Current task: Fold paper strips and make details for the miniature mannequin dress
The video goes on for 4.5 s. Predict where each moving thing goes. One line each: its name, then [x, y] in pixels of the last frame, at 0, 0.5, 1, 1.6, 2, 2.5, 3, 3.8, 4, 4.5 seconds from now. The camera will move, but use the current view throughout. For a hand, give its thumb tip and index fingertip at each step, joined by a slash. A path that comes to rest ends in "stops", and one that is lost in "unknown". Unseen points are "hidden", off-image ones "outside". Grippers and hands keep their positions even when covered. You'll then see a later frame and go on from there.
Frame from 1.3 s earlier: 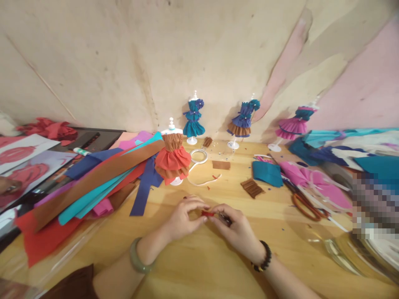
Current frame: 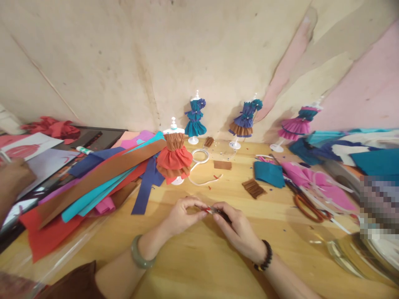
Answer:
small red paper strip: [206, 210] [206, 211] [206, 211] [205, 210] [205, 212] [205, 210] [207, 203] [192, 173] [188, 165] [181, 149]
small black thread snips: [220, 213] [222, 215] [224, 214] [243, 197] stops
left hand: [208, 213]/[209, 211] [209, 213]/[210, 212] [208, 214]/[211, 211] [205, 212]/[207, 191] [204, 214]/[209, 191] [201, 211]/[206, 188] [196, 206]/[195, 185] [171, 152]/[165, 149] stops
right hand: [215, 215]/[211, 211] [216, 215]/[210, 214] [217, 212]/[213, 214] [218, 209]/[218, 192] [211, 216]/[208, 198] [208, 215]/[203, 204] [210, 207]/[207, 207] [192, 179]/[193, 176] [189, 171]/[191, 168] [184, 154]/[185, 153]

